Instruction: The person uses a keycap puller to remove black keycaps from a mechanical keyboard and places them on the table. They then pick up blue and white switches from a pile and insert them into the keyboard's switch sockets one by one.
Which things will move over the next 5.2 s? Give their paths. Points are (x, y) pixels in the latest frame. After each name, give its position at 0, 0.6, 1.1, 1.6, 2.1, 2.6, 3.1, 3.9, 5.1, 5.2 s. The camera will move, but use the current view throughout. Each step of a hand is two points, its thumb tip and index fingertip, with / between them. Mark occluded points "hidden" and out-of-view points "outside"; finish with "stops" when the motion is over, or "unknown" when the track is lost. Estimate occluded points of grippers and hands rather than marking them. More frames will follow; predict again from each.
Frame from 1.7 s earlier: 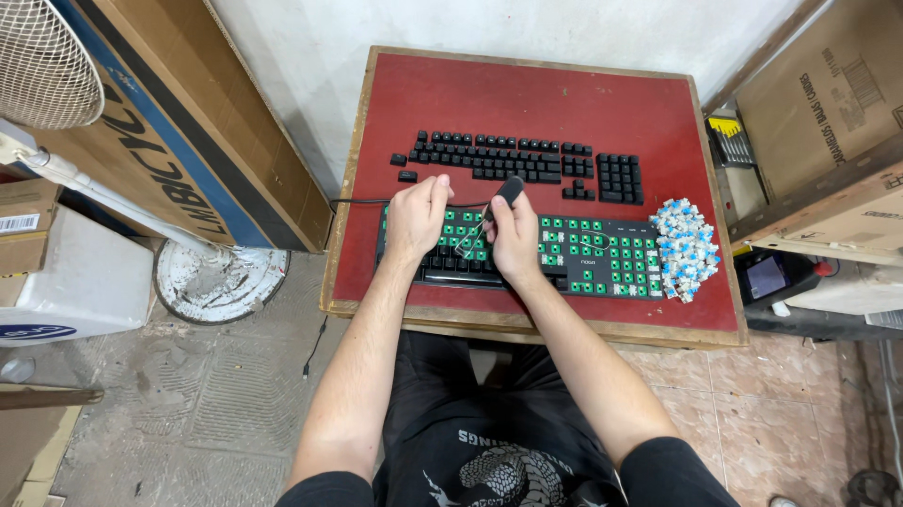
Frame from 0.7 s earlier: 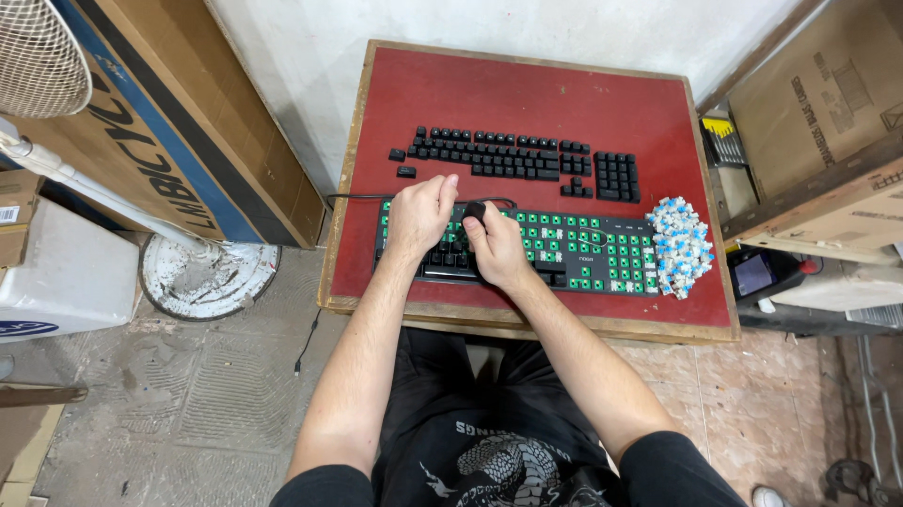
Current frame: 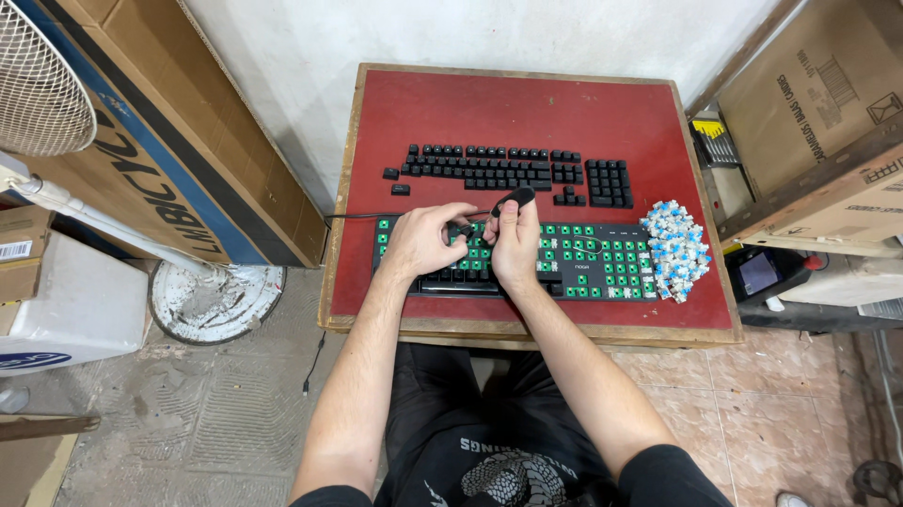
black-handled wire keycap puller: (505, 204) (501, 204) (499, 204) (504, 202) (505, 204) (504, 203) (503, 202) (467, 224) (492, 209) (505, 204)
black keycap: (461, 230) (457, 228) (452, 223) (445, 214) (452, 193) (454, 184) stops
black keycap: hidden hidden hidden hidden hidden hidden hidden (460, 262) (449, 238) (459, 224)
left hand: (462, 243)/(473, 212) (465, 240)/(467, 225) (458, 230)/(466, 213) (455, 218)/(457, 206) (454, 197)/(453, 188) (453, 191)/(448, 184) (452, 189)/(448, 186) (441, 199)/(433, 199) (447, 202)/(444, 197) (445, 203)/(451, 195)
right hand: (515, 199)/(499, 215) (505, 198)/(492, 211) (503, 197)/(490, 211) (513, 195)/(499, 208) (512, 196)/(499, 210) (510, 196)/(497, 210) (509, 196)/(495, 209) (461, 220)/(458, 235) (497, 206)/(485, 218) (516, 201)/(500, 207)

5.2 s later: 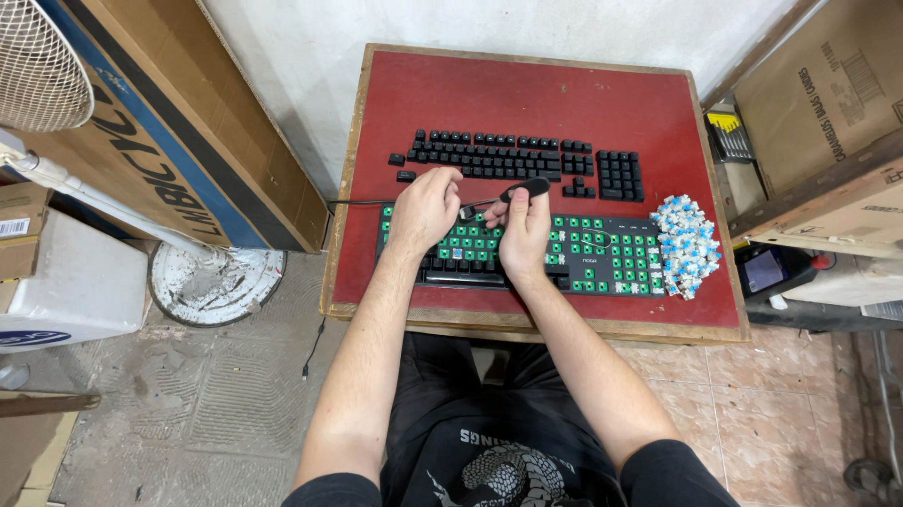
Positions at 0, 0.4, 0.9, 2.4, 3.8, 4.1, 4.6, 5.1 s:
black-handled wire keycap puller: (515, 193) (522, 190) (527, 194) (482, 241) stops
black keycap: (467, 213) (474, 195) (472, 190) (482, 195) (450, 177) stops
blue and white switch: (467, 217) (475, 199) (471, 195) (484, 198) (486, 203) (485, 203) (484, 201) (481, 197)
left hand: (452, 190)/(459, 182) (470, 203)/(472, 189) (471, 196)/(471, 183) (476, 203)/(473, 199) (449, 184)/(451, 168) (447, 180)/(446, 171) stops
right hand: (527, 191)/(509, 196) (538, 188)/(525, 190) (546, 187)/(529, 193) (475, 196)/(482, 195) (474, 205)/(481, 194) stops

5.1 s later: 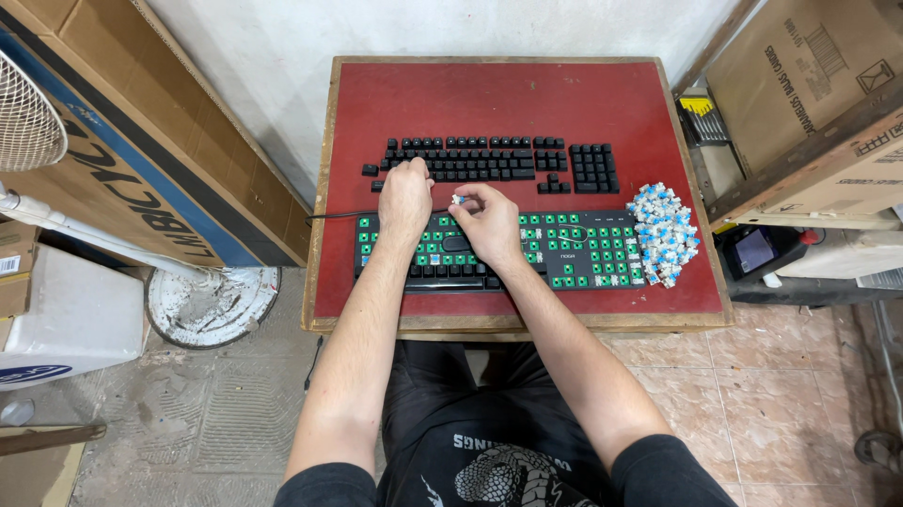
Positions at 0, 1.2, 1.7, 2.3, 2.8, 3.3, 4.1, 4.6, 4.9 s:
black-handled wire keycap puller: (464, 244) (464, 244) (464, 244) (471, 241) (469, 211) (458, 200) (455, 189) stops
small metal switch puller: (570, 235) (570, 235) (570, 235) (570, 235) (564, 229) (559, 224) (512, 237) (457, 249) (452, 250)
blue and white switch: (460, 200) (683, 219) hidden hidden hidden hidden hidden hidden hidden
left hand: (430, 182)/(423, 180) (443, 202)/(432, 207) (445, 202)/(432, 207) (444, 188)/(437, 193) (470, 215)/(458, 180) (453, 206)/(449, 202) (452, 199)/(444, 202) stops
right hand: (453, 210)/(457, 192) (671, 221)/(685, 209) (687, 217)/(686, 204) (477, 251)/(472, 236) (486, 208)/(475, 188) (550, 216)/(546, 200) (513, 248)/(501, 229) (445, 264)/(447, 255) (447, 268)/(454, 257)

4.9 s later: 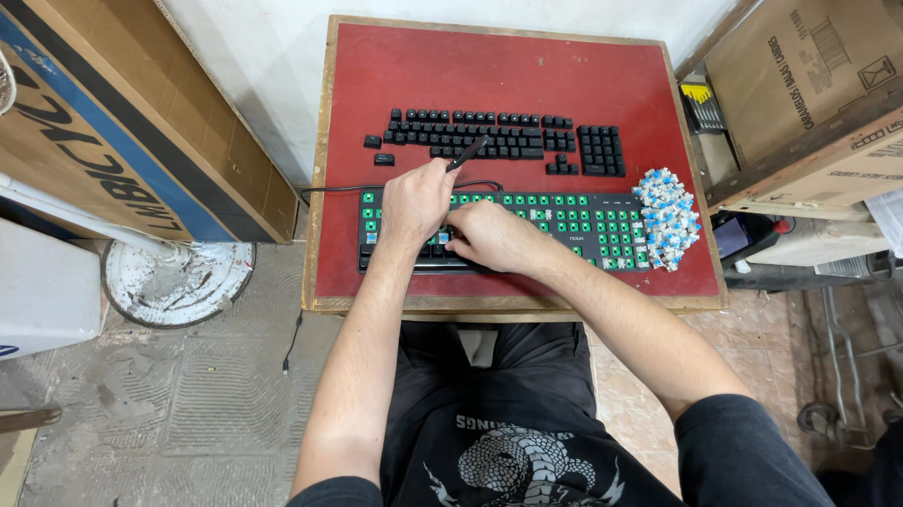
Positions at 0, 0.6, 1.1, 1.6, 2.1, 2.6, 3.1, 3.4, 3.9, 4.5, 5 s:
black-handled wire keycap puller: (457, 162) (458, 158) (446, 164) (441, 164) (443, 164) (420, 147) (385, 157) (400, 184) (401, 198) (396, 194) (399, 204)
small metal switch puller: (451, 230) (464, 218) (592, 222) (689, 219) (639, 212) (570, 218) (470, 208) stops
blue and white switch: (443, 238) (453, 224) (588, 223) (689, 213) hidden hidden hidden hidden hidden hidden hidden
left hand: (454, 173)/(445, 175) (454, 171)/(443, 177) (452, 172)/(442, 175) (448, 170)/(440, 177) (451, 170)/(444, 172) (427, 162)/(430, 137) (388, 154)/(407, 150) (405, 178)/(420, 182) (395, 178)/(424, 200) (396, 178)/(414, 174) (395, 186)/(418, 192)
right hand: (451, 248)/(457, 237) (465, 229)/(460, 212) (600, 231)/(599, 213) (687, 218)/(696, 203) (642, 214)/(647, 193) (571, 229)/(571, 203) (464, 209)/(460, 199) stops

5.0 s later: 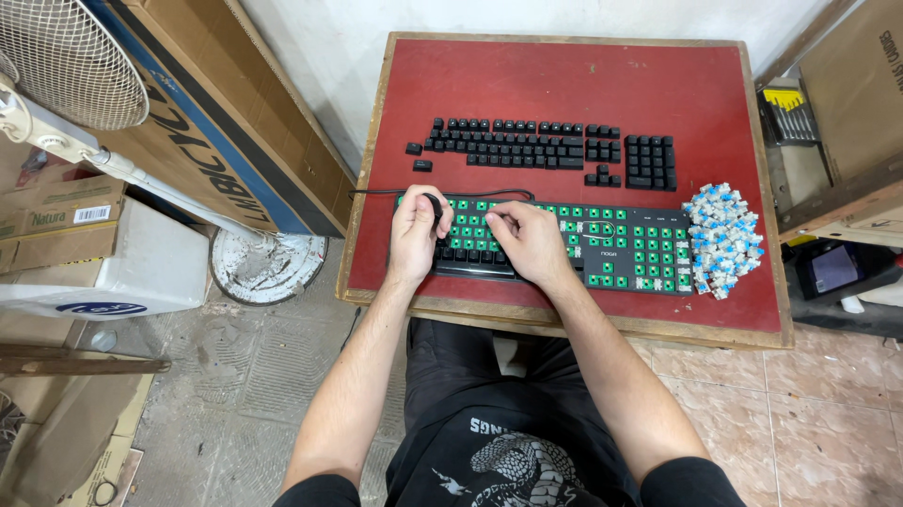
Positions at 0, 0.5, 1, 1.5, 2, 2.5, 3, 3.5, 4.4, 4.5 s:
black-handled wire keycap puller: (430, 211) (438, 179) (445, 184) (443, 188) (475, 212) (436, 175) (439, 166) (441, 163) (407, 196) (392, 186)
small metal switch puller: (505, 221) hidden hidden hidden hidden (526, 213) (526, 213) (526, 212) (530, 221) (556, 222)
black keycap: hidden (460, 212) (493, 215) (497, 210) (502, 203) (449, 167) (461, 158) stops
left hand: (421, 194)/(445, 201) (410, 155)/(440, 162) (404, 154)/(443, 180) (390, 154)/(429, 184) (498, 216)/(502, 191) (449, 180)/(451, 164) (453, 170)/(455, 159) (453, 164)/(455, 161) (421, 195)/(420, 188) (404, 182)/(403, 176)
right hand: (491, 217)/(488, 214) (484, 222)/(485, 202) (487, 228)/(492, 207) (502, 219)/(500, 199) (506, 209)/(510, 197) (508, 208)/(504, 205) (509, 208)/(502, 205) (508, 208)/(501, 205) (513, 216)/(508, 211) (542, 219)/(539, 210)

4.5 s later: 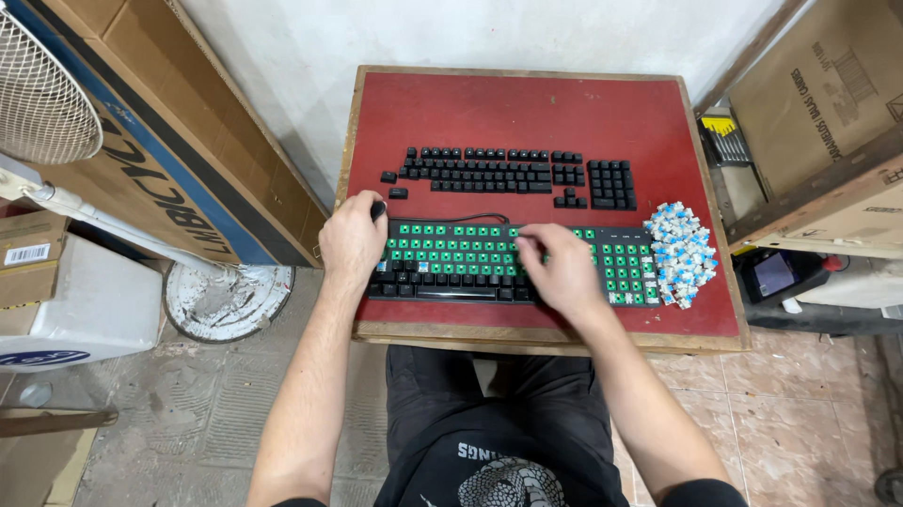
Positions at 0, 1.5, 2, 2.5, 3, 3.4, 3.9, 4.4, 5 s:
small metal switch puller: (533, 245) (468, 250) (433, 259) (431, 263) (443, 249) (525, 248) (705, 243) (723, 242) (600, 245)
blue and white switch: (423, 266) (423, 266) (423, 266) (424, 266) (431, 254) (510, 250) (684, 249) (709, 239) hidden
right hand: (520, 242)/(516, 234) (467, 264)/(458, 242) (436, 275)/(435, 258) (433, 274)/(440, 265) (443, 261)/(435, 239) (523, 259)/(515, 235) (699, 251)/(697, 233) (713, 250)/(715, 231) (586, 253)/(588, 227)

